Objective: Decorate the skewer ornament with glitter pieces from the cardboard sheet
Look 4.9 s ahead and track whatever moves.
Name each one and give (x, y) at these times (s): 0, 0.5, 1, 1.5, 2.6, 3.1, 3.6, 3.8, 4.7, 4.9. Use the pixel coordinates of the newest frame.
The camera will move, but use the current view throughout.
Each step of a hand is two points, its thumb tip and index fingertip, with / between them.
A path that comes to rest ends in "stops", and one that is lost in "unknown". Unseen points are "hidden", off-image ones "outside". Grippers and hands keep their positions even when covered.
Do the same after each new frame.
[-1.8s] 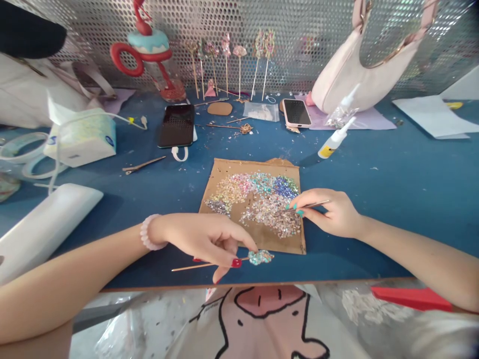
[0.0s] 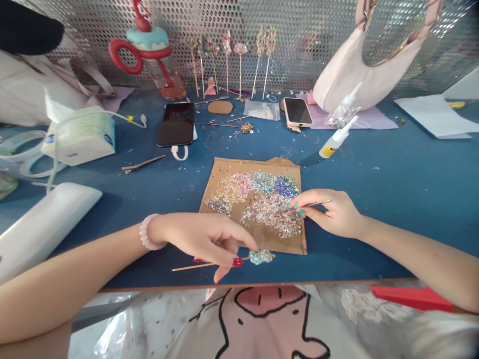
right hand: (300, 205)/(294, 210) (300, 204)/(295, 210) (300, 205)/(294, 210) (301, 204)/(295, 209) (299, 214)/(295, 219) (300, 213)/(296, 216) (301, 211)/(296, 216) (301, 209)/(295, 214) (304, 211)/(298, 217) (305, 214)/(301, 219)

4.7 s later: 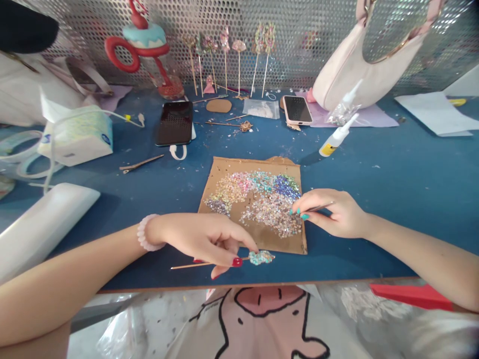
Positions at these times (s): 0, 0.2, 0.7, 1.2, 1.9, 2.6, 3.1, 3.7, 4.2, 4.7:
left hand: (242, 262)/(261, 261) (242, 264)/(259, 260) (242, 260)/(259, 258) (241, 262)/(260, 255) (238, 263)/(261, 254) stops
right hand: (304, 210)/(298, 216) (305, 213)/(301, 218) (308, 217)/(304, 224) (304, 219)/(300, 223) (301, 216)/(297, 222) (303, 214)/(299, 221) (304, 211)/(299, 216) (307, 211)/(301, 214) (298, 213)/(293, 218) (296, 214)/(288, 216)

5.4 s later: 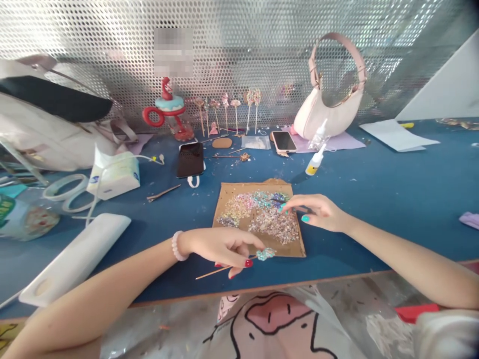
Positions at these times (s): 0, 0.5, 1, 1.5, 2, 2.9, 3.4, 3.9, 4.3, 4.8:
metal tweezers: (295, 207) (296, 200) (298, 204) (295, 204) (291, 209) (290, 220) (290, 216) stops
right hand: (299, 217)/(283, 211) (295, 203)/(284, 199) (299, 205)/(300, 203) (295, 207)/(297, 207) (295, 203)/(297, 203) (296, 222)/(294, 220) (295, 216)/(292, 214) stops

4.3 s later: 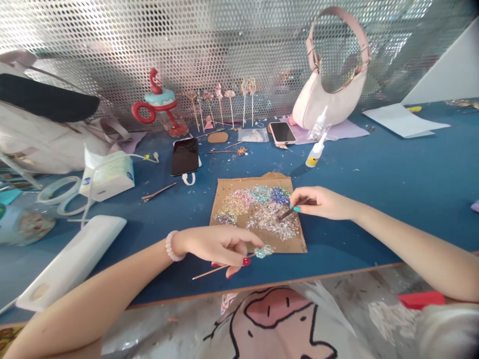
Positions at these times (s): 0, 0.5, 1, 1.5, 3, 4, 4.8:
metal tweezers: (290, 210) (290, 208) (291, 207) (293, 196) (294, 198) (300, 208) (300, 209)
right hand: (296, 210)/(293, 208) (294, 209)/(291, 207) (294, 208)/(291, 207) (295, 196)/(293, 198) (301, 200)/(298, 198) (289, 214)/(289, 217) (289, 214)/(289, 218)

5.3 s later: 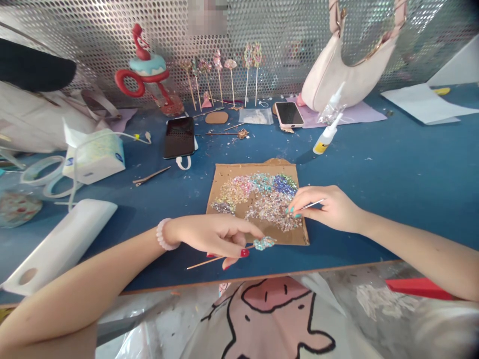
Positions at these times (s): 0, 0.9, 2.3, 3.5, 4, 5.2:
metal tweezers: (306, 206) (306, 211) (305, 212) (306, 214) (305, 220) (304, 224)
right hand: (295, 212)/(294, 216) (294, 218)/(293, 220) (292, 216)/(291, 221) (292, 220)/(291, 224) (292, 226)/(292, 230) (293, 232)/(293, 233)

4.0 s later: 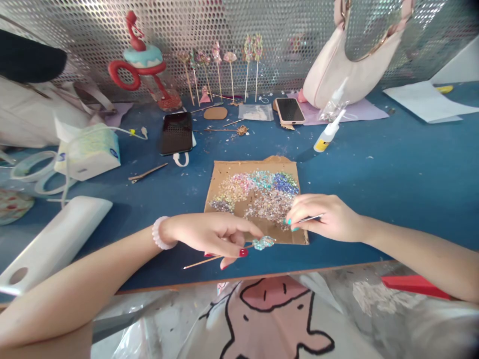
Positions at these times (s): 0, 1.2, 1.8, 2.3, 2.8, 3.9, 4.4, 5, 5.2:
metal tweezers: (305, 219) (304, 224) (304, 224) (305, 225) (308, 225) (311, 234) stops
right hand: (292, 226)/(291, 229) (293, 232)/(293, 232) (292, 229)/(291, 231) (291, 230)/(291, 233) (293, 230)/(292, 232) (296, 240)/(293, 243) stops

